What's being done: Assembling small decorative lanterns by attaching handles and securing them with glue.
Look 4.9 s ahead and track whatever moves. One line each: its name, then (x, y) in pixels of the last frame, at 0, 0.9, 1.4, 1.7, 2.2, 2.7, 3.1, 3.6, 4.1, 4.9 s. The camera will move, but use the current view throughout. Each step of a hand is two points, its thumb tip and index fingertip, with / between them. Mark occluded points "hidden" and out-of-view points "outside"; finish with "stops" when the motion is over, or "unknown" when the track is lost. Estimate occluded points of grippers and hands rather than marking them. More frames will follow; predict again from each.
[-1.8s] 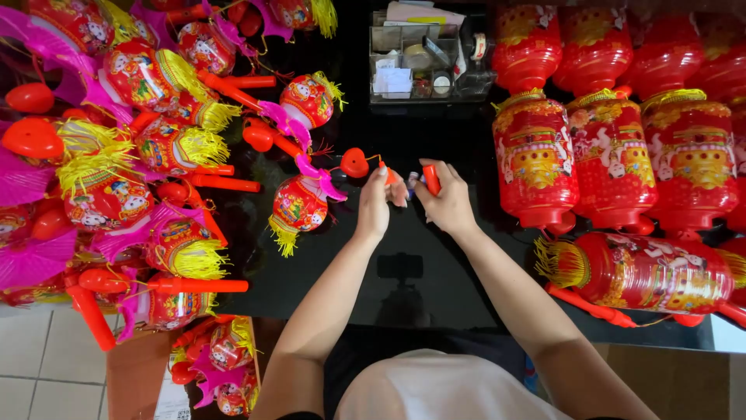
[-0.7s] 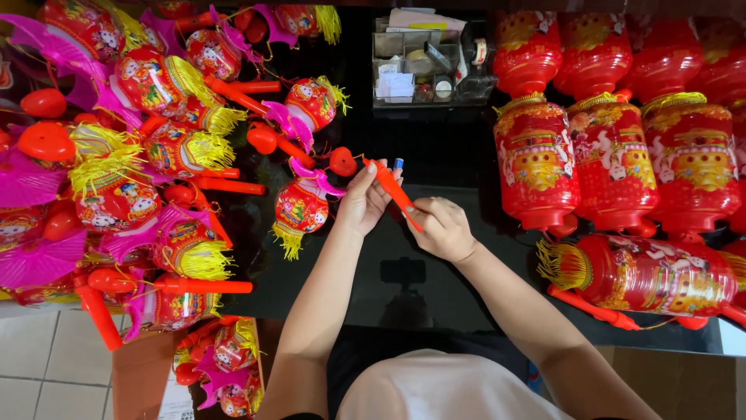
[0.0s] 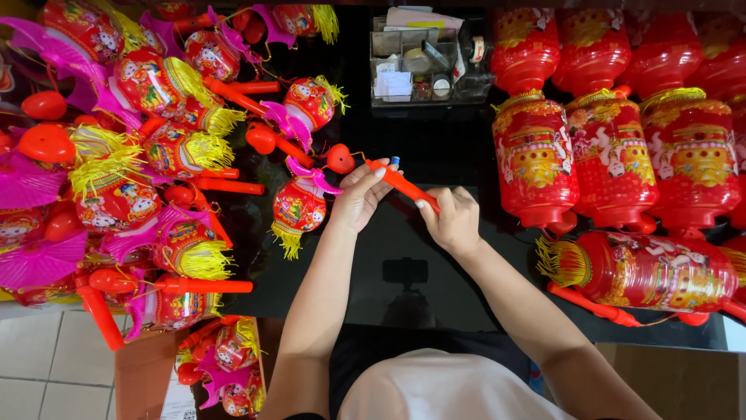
small red lantern with pink roof and yellow tassel: (298, 207) (298, 207) (298, 207) (298, 207) (298, 207) (298, 207) (298, 207) (298, 207) (314, 213) (206, 367)
red plastic lantern handle tube: (410, 190) (407, 190) (411, 191) (413, 192) (413, 193) (414, 193) (412, 192) (410, 178) (410, 202) (225, 316)
left hand: (386, 170)/(387, 156) (384, 170)/(386, 154) (386, 170)/(387, 154) (384, 168)/(386, 154) (387, 170)/(387, 155) (387, 170)/(388, 156) (390, 171)/(391, 156) (398, 173)/(391, 152) (369, 261)/(324, 245) (158, 382)/(157, 405)
right hand: (418, 202)/(428, 195) (415, 202)/(422, 205) (413, 200)/(420, 205) (409, 202)/(418, 192) (408, 202)/(422, 193) (408, 201)/(425, 193) (413, 197)/(424, 200) (429, 189)/(421, 205) (410, 229)/(393, 226) (219, 348)/(214, 336)

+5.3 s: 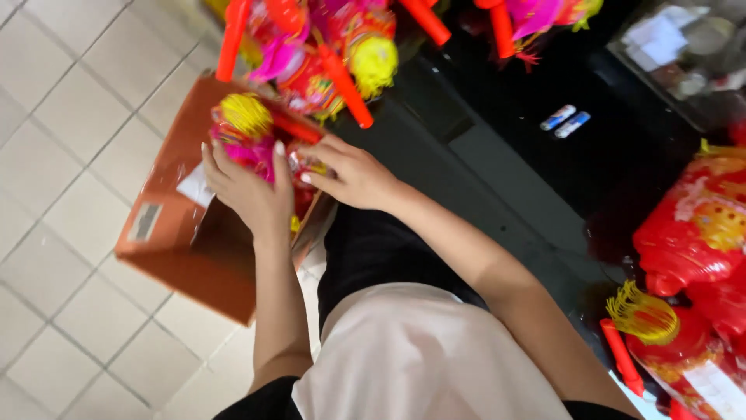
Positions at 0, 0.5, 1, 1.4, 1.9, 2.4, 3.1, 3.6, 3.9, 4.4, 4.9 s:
small red lantern with pink roof and yellow tassel: (562, 9) outside outside outside (605, 129) (572, 120) (578, 118) (584, 115) (587, 115) (591, 105) (587, 62)
red plastic lantern handle tube: (502, 30) (502, 30) (502, 30) (557, 61) (525, 102) (548, 70) (541, 75) (544, 74) (550, 72) (551, 66) (524, 36)
left hand: (281, 143)/(221, 140) (333, 180)/(334, 157) (354, 193)/(342, 173) (495, 187)/(466, 136) (566, 76)/(547, 96) (560, 116)/(573, 81) (549, 125)/(556, 83) (546, 143)/(571, 95) (561, 136)/(580, 92) (572, 134)/(589, 75) (554, 86)/(557, 36)
right hand: (308, 174)/(301, 148) (547, 35)/outside (538, 33)/outside outside (614, 139)/(664, 114) (592, 147)/(598, 101) (558, 155)/(565, 117) (587, 145)/(552, 126) (568, 156)/(545, 128) (535, 146)/(545, 140) (591, 167)/(565, 156)

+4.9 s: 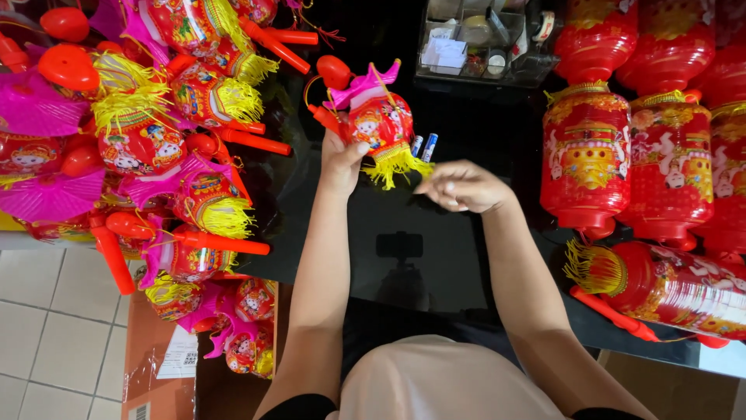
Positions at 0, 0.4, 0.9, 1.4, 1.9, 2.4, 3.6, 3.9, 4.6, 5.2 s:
small red lantern with pink roof and yellow tassel: (380, 123) (405, 138) (376, 115) (419, 129) (419, 132) (390, 135) (313, 169) stops
red plastic lantern handle tube: (332, 124) (359, 130) (329, 126) (405, 180) (403, 181) (419, 186) (445, 168) (438, 158) (437, 141) (433, 143)
left hand: (377, 145)/(356, 108) (410, 165)/(386, 118) (383, 140)/(347, 103) (368, 141)/(411, 127) (357, 181)/(396, 130) (393, 160)/(382, 125) (436, 130)/(446, 125) (407, 130)/(416, 119) (394, 122)/(402, 112) (387, 120)/(395, 110)
right hand: (446, 187)/(425, 188) (418, 189)/(395, 190) (426, 165)/(416, 156) (424, 162)/(414, 140) (388, 187)/(395, 167) (408, 189)/(399, 167) (444, 142)/(427, 158) (444, 149)/(437, 169) (447, 146)/(450, 143) (437, 152)/(447, 139)

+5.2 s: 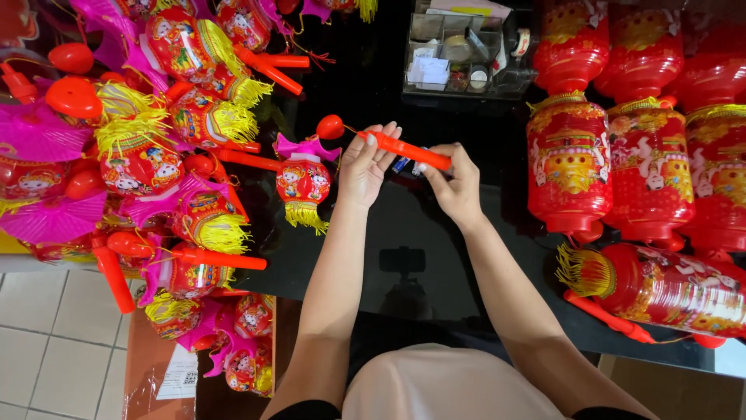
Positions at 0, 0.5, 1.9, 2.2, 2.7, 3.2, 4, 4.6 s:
red plastic lantern handle tube: (418, 155) (420, 156) (388, 144) (373, 152) (378, 156) (378, 158) (393, 166) (396, 162)
blue and white AA battery: (417, 168) (417, 168) (417, 168) (417, 168) (417, 168) (417, 168) (417, 168) (424, 135)
left hand: (374, 135)/(381, 126) (381, 139)/(387, 128) (381, 137)/(368, 136) (372, 131)/(360, 139) (383, 136)/(367, 141) (385, 139)/(369, 145) (404, 166)/(379, 156) (407, 167)/(380, 157)
right hand: (423, 164)/(431, 151) (426, 157)/(429, 155) (404, 166)/(411, 144) (403, 155)/(414, 142) (391, 161)/(401, 150) (396, 172)/(399, 159) (417, 138)/(419, 111) (429, 142)/(430, 116)

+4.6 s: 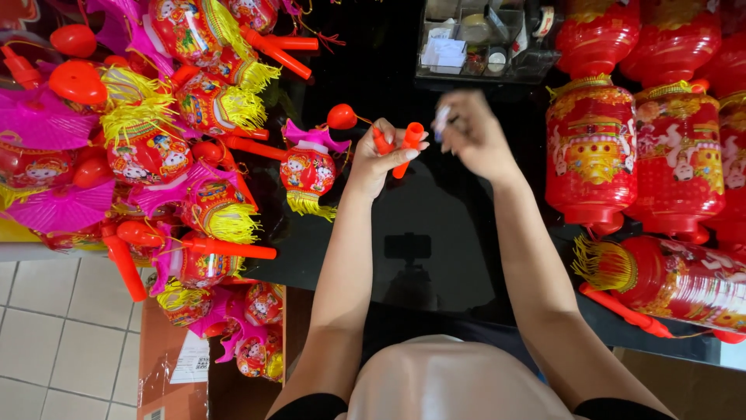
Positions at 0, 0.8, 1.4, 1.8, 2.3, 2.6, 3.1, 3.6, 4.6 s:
red plastic lantern handle tube: (408, 149) (418, 165) (402, 139) (419, 158) (434, 161) (431, 157) (438, 167) (440, 158) (436, 157)
blue and white AA battery: (442, 121) (443, 121) (405, 106) hidden hidden hidden hidden hidden hidden
left hand: (419, 154)/(392, 143) (431, 163)/(404, 146) (407, 130)/(382, 138) (385, 120)/(386, 129) (412, 128)/(409, 117) (415, 132)/(412, 115) (417, 140)/(417, 119) (417, 132)/(416, 117) (426, 141)/(428, 124)
right hand: (443, 128)/(444, 101) (442, 117)/(447, 98) (397, 157)/(402, 121) (431, 168)/(423, 150) (426, 169)/(435, 154) (442, 156)/(426, 158) (444, 155)/(431, 170) (434, 163)/(441, 154) (431, 169)/(440, 151)

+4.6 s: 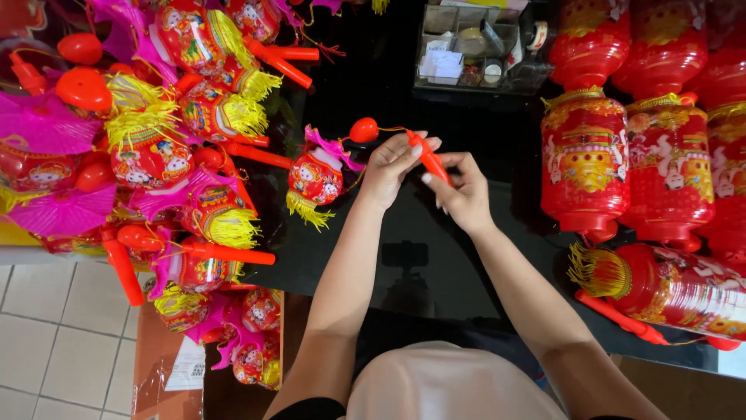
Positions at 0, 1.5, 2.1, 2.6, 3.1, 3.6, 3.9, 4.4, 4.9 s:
small red lantern with pink roof and yellow tassel: (316, 178) (373, 167) (388, 165) (412, 179) (409, 191) (411, 194) (410, 194) (412, 178) (407, 175)
red plastic lantern handle tube: (434, 165) (453, 183) (459, 174) (460, 184) (448, 198) (449, 199) (449, 199) (451, 181) (456, 173)
left hand: (424, 149)/(426, 133) (364, 168)/(352, 134) (372, 159)/(386, 150) (389, 192)/(403, 157) (386, 204)/(402, 162) (399, 207)/(414, 161) (393, 207)/(406, 164) (408, 218)/(405, 162) (430, 205)/(419, 166)
right hand: (429, 176)/(438, 159) (461, 160)/(434, 170) (467, 149)/(450, 149) (464, 155)/(443, 161) (452, 173)/(438, 170) (453, 173)/(436, 168) (452, 172)/(436, 167) (449, 178)/(446, 164) (446, 177)/(449, 157)

